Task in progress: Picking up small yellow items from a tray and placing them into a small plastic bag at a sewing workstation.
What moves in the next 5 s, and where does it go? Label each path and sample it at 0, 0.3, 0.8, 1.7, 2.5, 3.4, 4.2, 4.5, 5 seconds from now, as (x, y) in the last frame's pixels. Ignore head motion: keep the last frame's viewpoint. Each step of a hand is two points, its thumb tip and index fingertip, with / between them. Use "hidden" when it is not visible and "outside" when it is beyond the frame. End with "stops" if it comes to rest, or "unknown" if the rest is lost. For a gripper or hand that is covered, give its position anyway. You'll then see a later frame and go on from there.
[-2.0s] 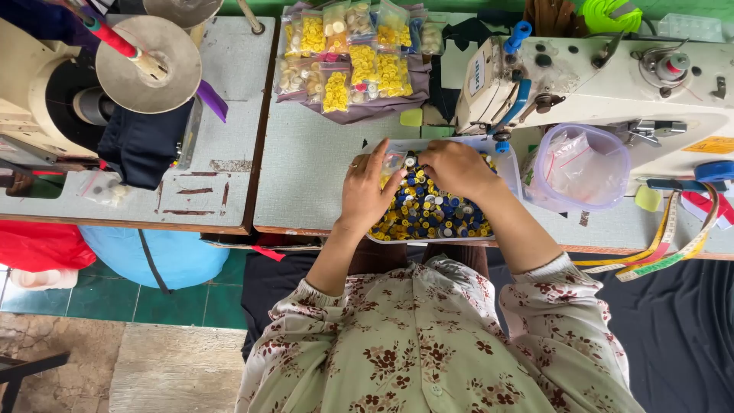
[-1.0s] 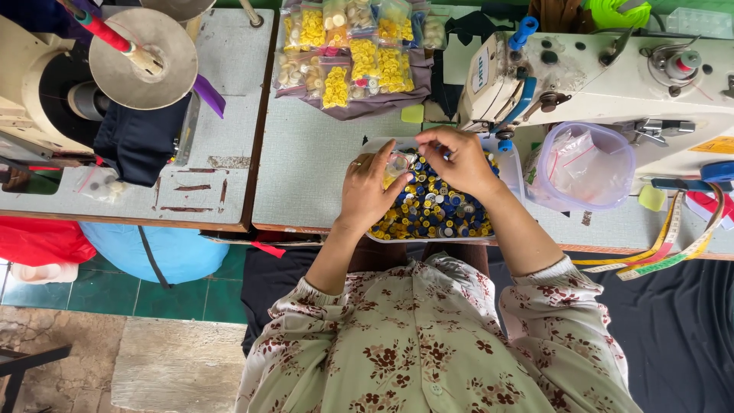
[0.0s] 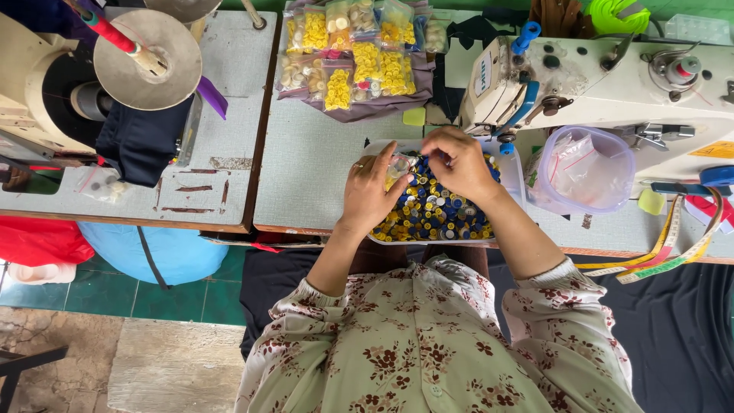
right hand: (430, 152)/(420, 152) (426, 185)/(415, 188) (410, 192)/(407, 190) (424, 155)/(416, 150) (423, 198)/(417, 205) (416, 168)/(404, 163) (408, 215)/(401, 209) (409, 209)/(406, 208) (419, 162)/(408, 155)

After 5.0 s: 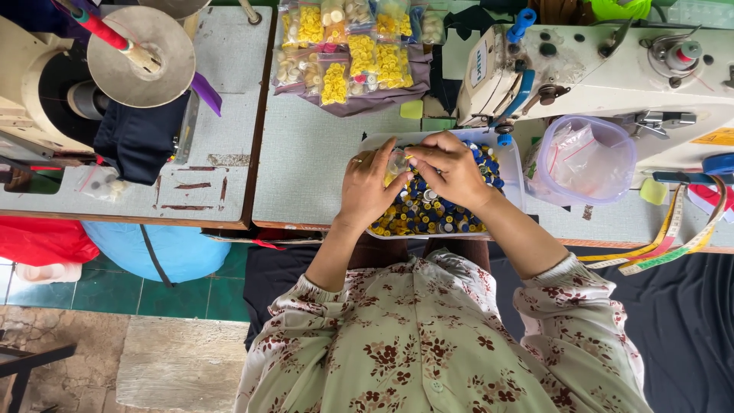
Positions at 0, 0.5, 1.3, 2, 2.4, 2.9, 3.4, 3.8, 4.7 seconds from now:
right hand: (415, 155)/(404, 149) (426, 165)/(415, 163) (409, 217)/(410, 220) (420, 153)/(420, 149) (428, 161)/(419, 163) (438, 202)/(436, 201) (441, 192)/(437, 196) (449, 186)/(448, 186) (427, 149)/(418, 148)

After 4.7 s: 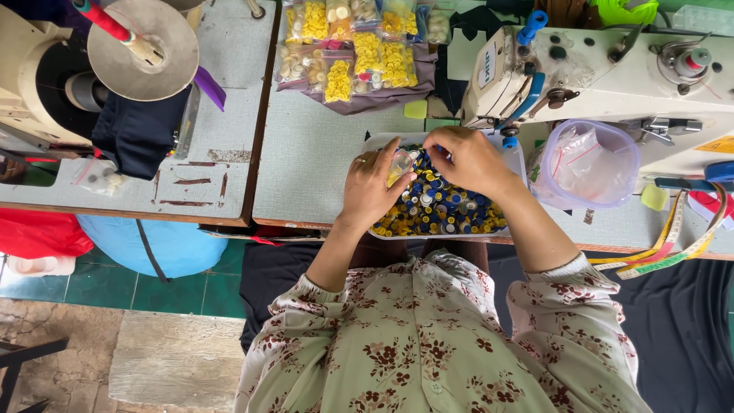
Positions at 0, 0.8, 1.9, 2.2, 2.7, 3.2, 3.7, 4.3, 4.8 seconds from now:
right hand: (432, 150)/(424, 149) (429, 165)/(422, 165) (424, 171)/(425, 170) (425, 161)/(420, 161) (424, 167)/(419, 170) (422, 154)/(413, 154) (426, 160)/(416, 163) (417, 172)/(414, 169) (424, 151)/(413, 152)

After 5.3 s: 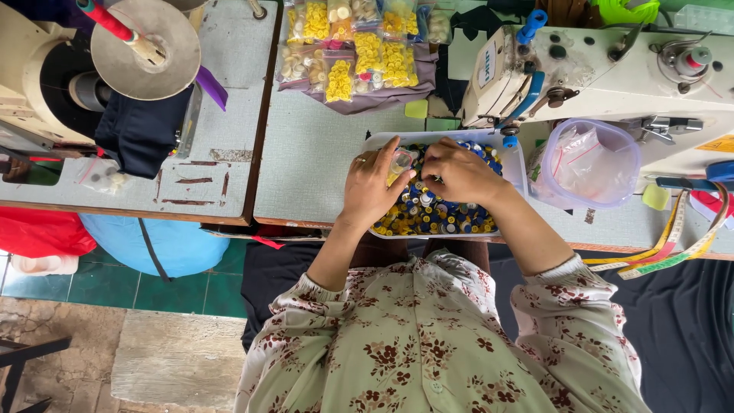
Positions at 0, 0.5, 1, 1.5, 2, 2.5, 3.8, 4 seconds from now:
right hand: (425, 181)/(422, 179) (423, 176)/(421, 177) (430, 188)/(429, 185) (427, 177)/(423, 174) (415, 154)/(411, 152) (435, 161)/(424, 165) (428, 151)/(420, 149) (421, 151)/(410, 149)

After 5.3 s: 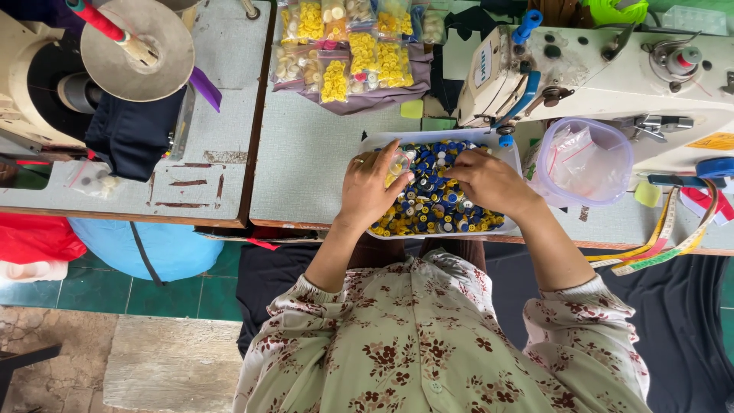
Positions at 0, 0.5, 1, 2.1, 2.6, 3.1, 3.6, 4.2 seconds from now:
right hand: (459, 176)/(446, 178) (452, 176)/(449, 176) (422, 156)/(407, 158) (422, 197)/(418, 195) (423, 177)/(426, 169) (427, 169)/(427, 166) (417, 190)/(412, 185) (425, 163)/(419, 166)

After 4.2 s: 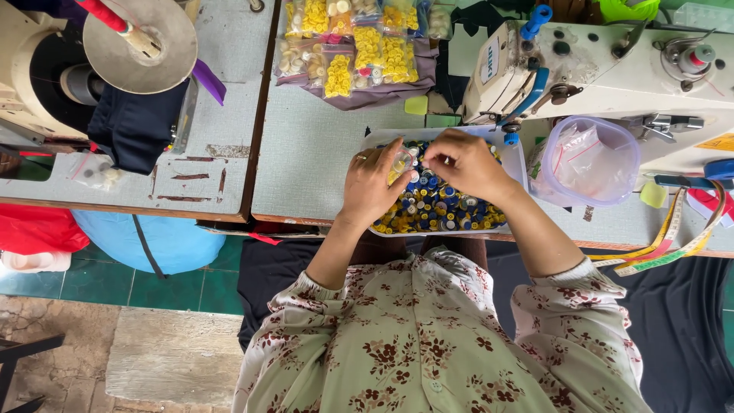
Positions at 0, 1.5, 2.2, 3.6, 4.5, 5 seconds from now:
right hand: (429, 159)/(423, 162) (430, 199)/(429, 200) (415, 157)/(402, 148) (438, 179)/(429, 185) (415, 174)/(414, 176) (413, 175)/(411, 179)

